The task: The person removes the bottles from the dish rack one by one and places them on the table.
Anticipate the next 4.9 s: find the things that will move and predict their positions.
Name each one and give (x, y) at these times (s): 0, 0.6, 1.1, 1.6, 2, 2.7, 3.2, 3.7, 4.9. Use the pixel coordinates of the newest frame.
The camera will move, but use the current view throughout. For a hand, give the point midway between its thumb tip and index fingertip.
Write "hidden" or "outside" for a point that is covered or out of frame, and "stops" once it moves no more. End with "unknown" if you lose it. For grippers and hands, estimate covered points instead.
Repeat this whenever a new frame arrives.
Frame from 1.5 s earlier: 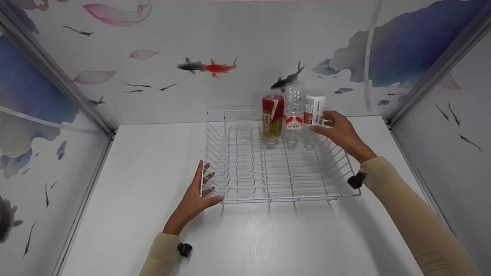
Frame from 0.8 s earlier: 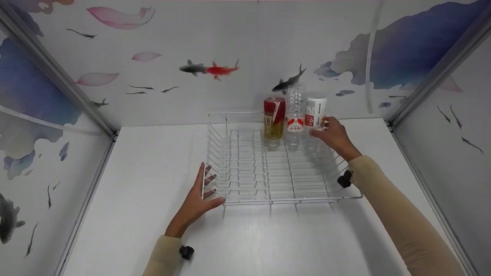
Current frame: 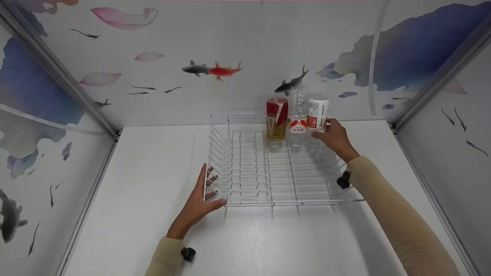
clear plastic bottle with wide white label: (317, 120) (316, 119) (320, 117) (328, 111) (333, 110) (338, 113) (339, 116) (334, 119) (311, 131)
right hand: (320, 127) (319, 129) (321, 127) (329, 123) (335, 123) (341, 125) (341, 127) (338, 130) (325, 142)

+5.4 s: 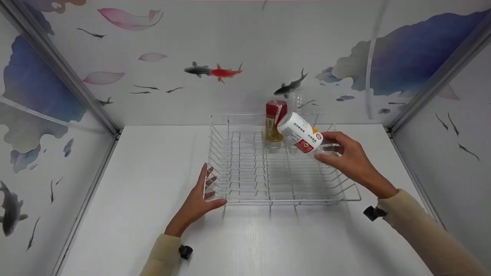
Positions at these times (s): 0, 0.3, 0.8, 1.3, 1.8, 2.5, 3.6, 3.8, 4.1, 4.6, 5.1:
clear plastic bottle with wide white label: (305, 136) (303, 138) (299, 144) (293, 153) (290, 157) (289, 160) (286, 168) (285, 171) (285, 172) (283, 176) (279, 182)
left hand: (221, 181) (221, 181) (221, 181) (221, 181) (221, 182) (220, 180) (221, 179) (223, 180) (229, 181) (235, 183) (240, 187)
right hand: (319, 147) (318, 149) (315, 153) (308, 161) (306, 164) (304, 168) (300, 175) (300, 177) (301, 179) (299, 181) (296, 187)

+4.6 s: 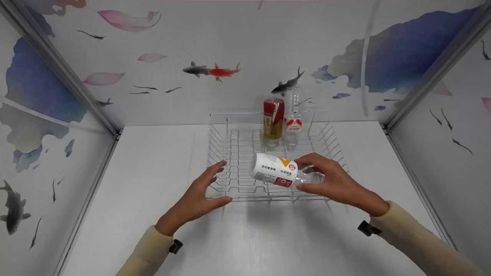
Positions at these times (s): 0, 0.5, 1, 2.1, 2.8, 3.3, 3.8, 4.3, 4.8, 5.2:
clear plastic bottle with wide white label: (281, 172) (277, 177) (275, 184) (269, 197) (269, 205) (269, 206) (270, 209) (266, 208) (260, 206) (252, 205)
left hand: (234, 179) (239, 183) (246, 186) (261, 198) (266, 207) (269, 209) (274, 213) (269, 213) (261, 212) (255, 209)
right hand: (297, 176) (294, 182) (292, 187) (287, 198) (283, 204) (281, 206) (280, 210) (288, 190) (292, 183) (294, 179)

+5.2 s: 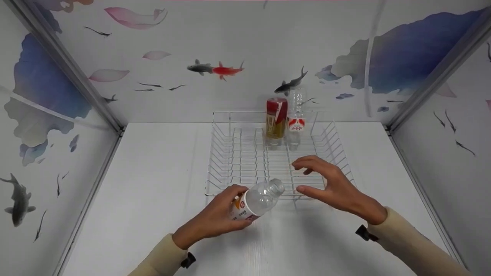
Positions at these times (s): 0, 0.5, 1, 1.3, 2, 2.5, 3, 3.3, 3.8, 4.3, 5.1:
clear plastic bottle with wide white label: (253, 202) (239, 199) (224, 198) (215, 195) (193, 187) (183, 181) (180, 177) (182, 176) (186, 175) (189, 173) (190, 170)
left hand: (257, 207) (244, 202) (230, 201) (221, 198) (200, 190) (191, 185) (187, 182) (189, 181) (192, 179) (194, 177) (196, 174)
right hand: (296, 178) (304, 169) (308, 162) (311, 156) (312, 149) (312, 143) (315, 136) (315, 131) (314, 129) (316, 128) (321, 124)

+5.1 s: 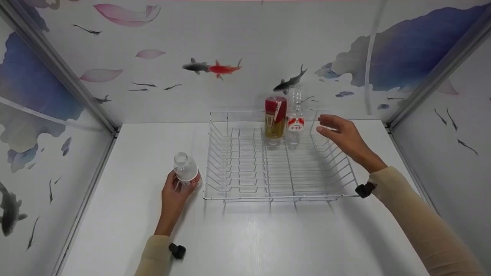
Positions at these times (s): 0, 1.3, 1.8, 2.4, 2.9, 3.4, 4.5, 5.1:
left hand: (194, 176) (191, 194) (206, 198) (217, 193) (221, 184) stops
right hand: (321, 124) (320, 125) (317, 126) (315, 125) (314, 125) (311, 125) (303, 127) (302, 125)

